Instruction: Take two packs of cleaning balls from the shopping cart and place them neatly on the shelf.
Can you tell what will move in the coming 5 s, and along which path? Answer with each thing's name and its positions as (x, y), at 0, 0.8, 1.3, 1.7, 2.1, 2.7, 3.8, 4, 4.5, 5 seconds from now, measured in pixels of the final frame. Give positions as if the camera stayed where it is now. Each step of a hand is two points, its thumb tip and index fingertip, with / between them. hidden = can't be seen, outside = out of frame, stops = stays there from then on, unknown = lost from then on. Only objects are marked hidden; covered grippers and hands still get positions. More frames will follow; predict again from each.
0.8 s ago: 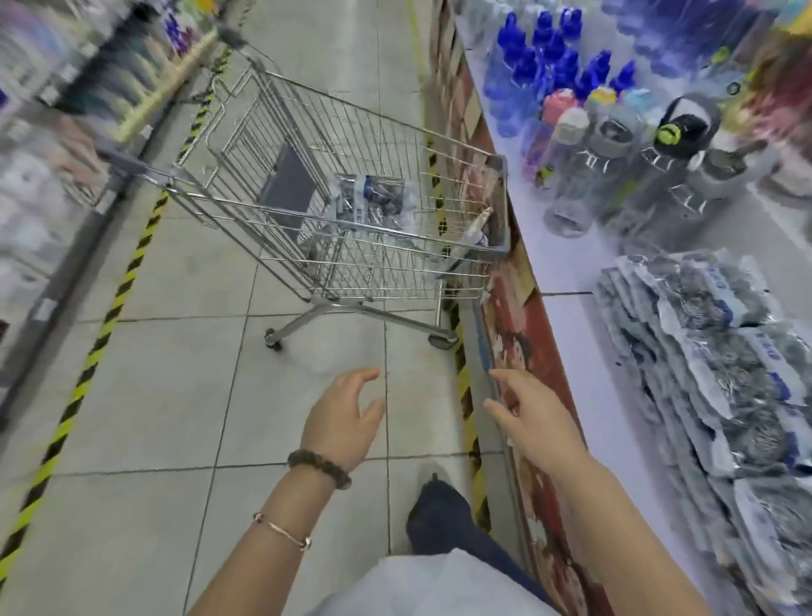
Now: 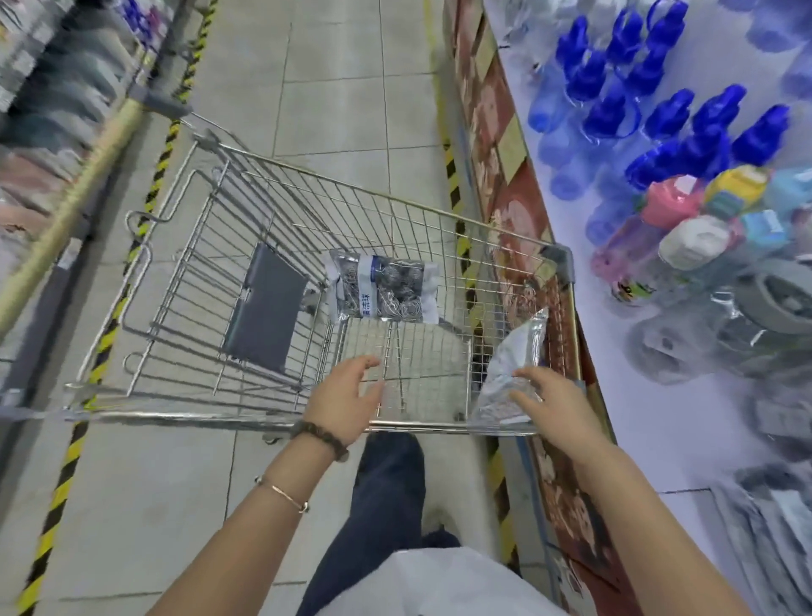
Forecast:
pack of steel cleaning balls: (510, 375) (511, 375) (452, 327) (400, 315) (315, 314) (318, 316) (354, 295) (369, 277) (453, 330) outside
pack of steel cleaning balls: (383, 288) (383, 288) (383, 288) (383, 288) (379, 287) (394, 324) (452, 288) (479, 292) (598, 434) outside
left hand: (381, 379)/(380, 357) (420, 341)/(422, 343) (415, 333)/(407, 305) (360, 318)/(351, 311) (312, 313)/(309, 322) (317, 316)/(316, 324) (333, 286)/(328, 299) (348, 263)/(344, 272) (436, 284)/(433, 288) (665, 546)/(647, 542)
right hand: (509, 390)/(510, 370) (518, 376)/(549, 349) (470, 303)/(466, 306) (427, 314)/(423, 323) (392, 283)/(392, 265) (389, 297)/(392, 288) (485, 284)/(479, 293) (517, 295)/(508, 296) (648, 486)/(630, 495) outside

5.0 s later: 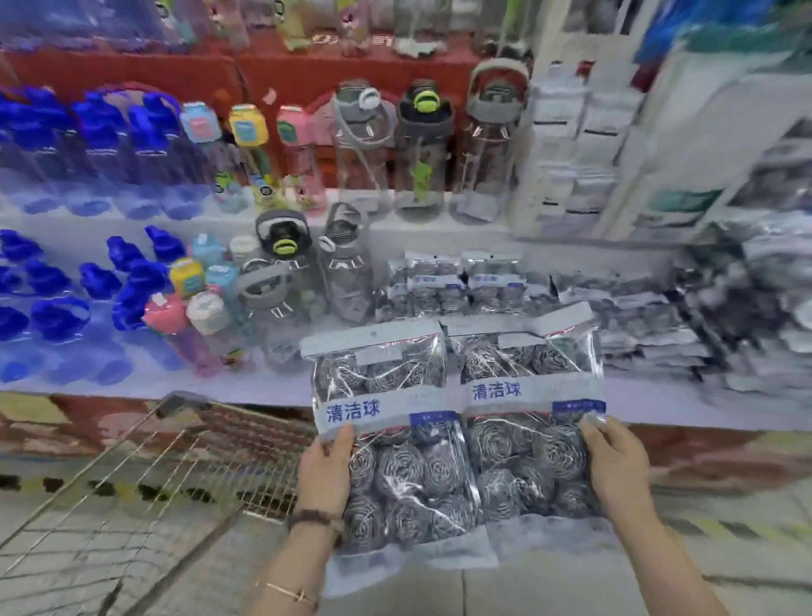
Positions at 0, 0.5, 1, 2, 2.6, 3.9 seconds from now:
pack of steel cleaning balls: (393, 447) (647, 400) (785, 317) outside outside outside
pack of steel cleaning balls: (533, 429) (806, 429) outside outside outside outside
left hand: (348, 422)/(352, 429) (615, 369)/(611, 382) (754, 279)/(732, 292) outside outside outside
right hand: (581, 420)/(577, 437) outside outside outside outside outside

